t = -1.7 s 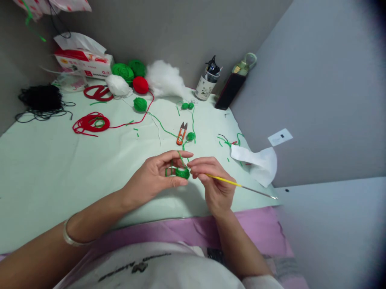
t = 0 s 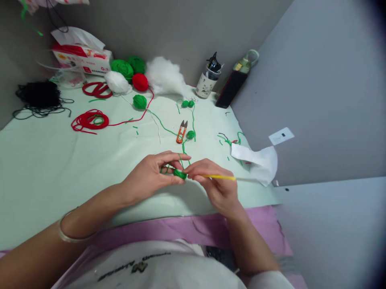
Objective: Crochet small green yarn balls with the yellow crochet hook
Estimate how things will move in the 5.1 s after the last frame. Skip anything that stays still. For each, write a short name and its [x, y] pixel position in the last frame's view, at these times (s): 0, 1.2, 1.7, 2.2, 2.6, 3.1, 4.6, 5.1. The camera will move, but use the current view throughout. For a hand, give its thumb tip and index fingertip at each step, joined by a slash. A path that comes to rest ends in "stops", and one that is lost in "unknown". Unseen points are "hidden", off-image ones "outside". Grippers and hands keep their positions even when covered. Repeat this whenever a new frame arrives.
yellow crochet hook: [221, 177] [228, 164] [226, 166] [225, 174] [222, 165] [225, 160] [231, 171] [227, 165]
left hand: [188, 180]/[191, 161] [182, 169]/[196, 157] [187, 174]/[198, 157] [190, 181]/[197, 157] [187, 177]/[193, 153] [185, 178]/[194, 154] [183, 173]/[195, 159] [183, 176]/[196, 164]
right hand: [195, 177]/[186, 179] [212, 165]/[205, 165] [213, 166]/[205, 168] [202, 169]/[196, 168] [202, 164]/[196, 164] [208, 163]/[200, 164] [210, 169]/[204, 168] [214, 164]/[207, 167]

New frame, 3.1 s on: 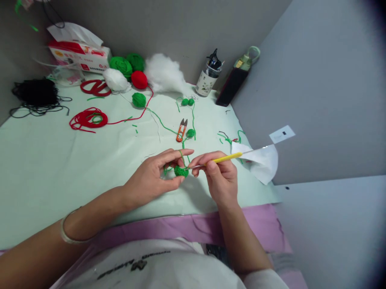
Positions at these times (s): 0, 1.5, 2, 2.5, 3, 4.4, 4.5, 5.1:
yellow crochet hook: [226, 158] [231, 169] [228, 164] [227, 166] [225, 181] [204, 194] [205, 207] [207, 213]
left hand: [185, 177]/[194, 153] [182, 172]/[195, 157] [183, 175]/[196, 162] [184, 167]/[198, 161] [192, 184]/[197, 159] [182, 174]/[192, 161] [186, 170]/[191, 157] [191, 169]/[197, 153]
right hand: [208, 161]/[200, 163] [210, 168]/[203, 167] [214, 163]/[207, 165] [215, 164]/[208, 167] [196, 172]/[191, 170] [189, 176]/[179, 177] [189, 177]/[179, 177] [191, 180]/[183, 177]

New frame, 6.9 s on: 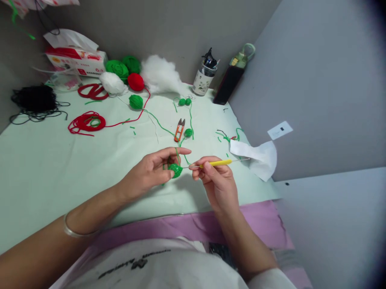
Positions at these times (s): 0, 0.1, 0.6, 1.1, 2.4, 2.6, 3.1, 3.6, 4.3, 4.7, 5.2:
yellow crochet hook: [218, 163] [217, 162] [219, 162] [221, 167] [200, 154] [201, 152] [196, 152] [191, 154] [206, 151] [206, 159] [209, 164]
small green crocheted ball: [176, 170] [175, 169] [176, 173] [181, 170] [175, 168] [179, 165] [180, 176] [177, 180] [179, 167] stops
left hand: [177, 173]/[190, 152] [176, 175]/[191, 152] [178, 173]/[193, 155] [185, 175]/[193, 152] [179, 172]/[188, 154] [180, 167]/[191, 155] [186, 173]/[194, 169] [184, 181]/[188, 179] [180, 162]/[184, 142] [179, 160]/[184, 137] [181, 160]/[181, 144]
right hand: [203, 161]/[199, 162] [202, 160]/[198, 162] [205, 161]/[201, 163] [199, 165]/[194, 164] [187, 155]/[183, 159] [193, 151]/[188, 156] [185, 158]/[181, 162] [178, 159]/[176, 166] [196, 150]/[189, 150] [196, 159]/[191, 158] [191, 160]/[186, 158]

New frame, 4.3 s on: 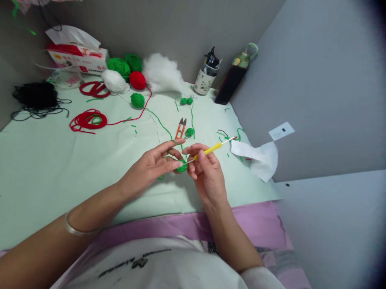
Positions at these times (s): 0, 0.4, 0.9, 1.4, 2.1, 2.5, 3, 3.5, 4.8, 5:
yellow crochet hook: [209, 150] [209, 159] [212, 163] [217, 167] [221, 154] [227, 152] [228, 171] [199, 206] [223, 163] [194, 205]
left hand: [183, 162]/[187, 141] [182, 160]/[187, 136] [184, 159]/[184, 143] [187, 170]/[174, 127] [184, 174]/[188, 139] [183, 176]/[191, 146] [180, 175]/[192, 148] [185, 170]/[188, 142] [187, 177]/[187, 136] [188, 175]/[185, 137]
right hand: [199, 150]/[192, 149] [199, 159]/[194, 157] [194, 160]/[190, 157] [197, 158]/[194, 156] [210, 153]/[200, 158] [214, 155]/[202, 160] [200, 170]/[191, 170] [188, 177]/[177, 175] [207, 164]/[196, 166] [189, 177]/[179, 171]

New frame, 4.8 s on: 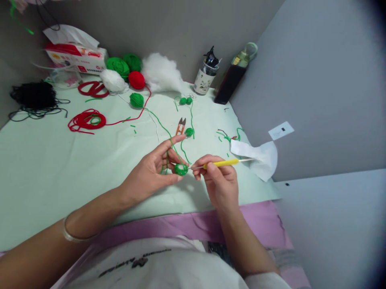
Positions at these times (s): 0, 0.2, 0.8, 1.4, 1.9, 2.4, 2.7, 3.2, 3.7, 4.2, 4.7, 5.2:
yellow crochet hook: [223, 163] [193, 204] [218, 168] [225, 162] [222, 159] [225, 161] [220, 181] [197, 207] [230, 171] [229, 166] [217, 165] [222, 162]
small green crocheted ball: [181, 169] [181, 168] [183, 171] [180, 174] [181, 172] [180, 174] [179, 172] [183, 166] [179, 170] [185, 174] [178, 174] [177, 176]
left hand: [186, 176]/[186, 136] [188, 174]/[185, 137] [186, 177]/[188, 141] [182, 176]/[193, 149] [188, 181]/[192, 150] [187, 182]/[192, 153] [186, 179]/[191, 153] [186, 166]/[188, 145] [186, 176]/[192, 147] [187, 177]/[197, 153] [187, 185]/[195, 162] [184, 184]/[195, 165]
right hand: [207, 164]/[196, 166] [188, 177]/[178, 171] [200, 166]/[191, 164] [213, 163]/[203, 167] [208, 161]/[198, 164] [205, 165]/[195, 169] [194, 176]/[185, 175] [187, 175]/[176, 174] [208, 168]/[201, 167] [211, 167]/[202, 167] [198, 166]/[190, 166] [200, 167]/[191, 170]

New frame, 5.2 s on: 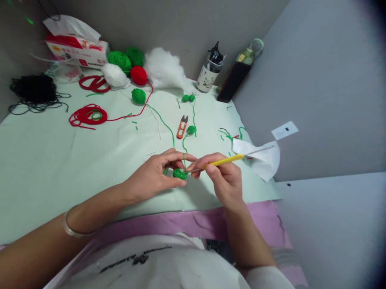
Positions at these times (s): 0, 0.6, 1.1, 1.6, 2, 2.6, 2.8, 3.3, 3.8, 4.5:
yellow crochet hook: [227, 161] [218, 182] [230, 193] [232, 163] [235, 168] [213, 213] [220, 207] [200, 207] [239, 183] [231, 163]
small green crocheted ball: [180, 174] [179, 174] [183, 173] [183, 171] [182, 171] [184, 163] [183, 161] [186, 164] [183, 167] [186, 174]
left hand: [187, 183]/[198, 164] [186, 180]/[196, 165] [188, 179]/[196, 155] [189, 178]/[197, 153] [187, 177]/[196, 154] [190, 167]/[190, 146] [185, 163]/[188, 143] [190, 167]/[190, 145] [188, 173]/[193, 144] [189, 177]/[200, 154]
right hand: [204, 166]/[195, 168] [194, 177]/[185, 178] [197, 180]/[190, 179] [213, 165]/[204, 167] [206, 170]/[197, 172] [191, 178]/[184, 175] [197, 176]/[188, 172] [189, 179]/[180, 173] [207, 174]/[203, 171] [218, 165]/[210, 167]

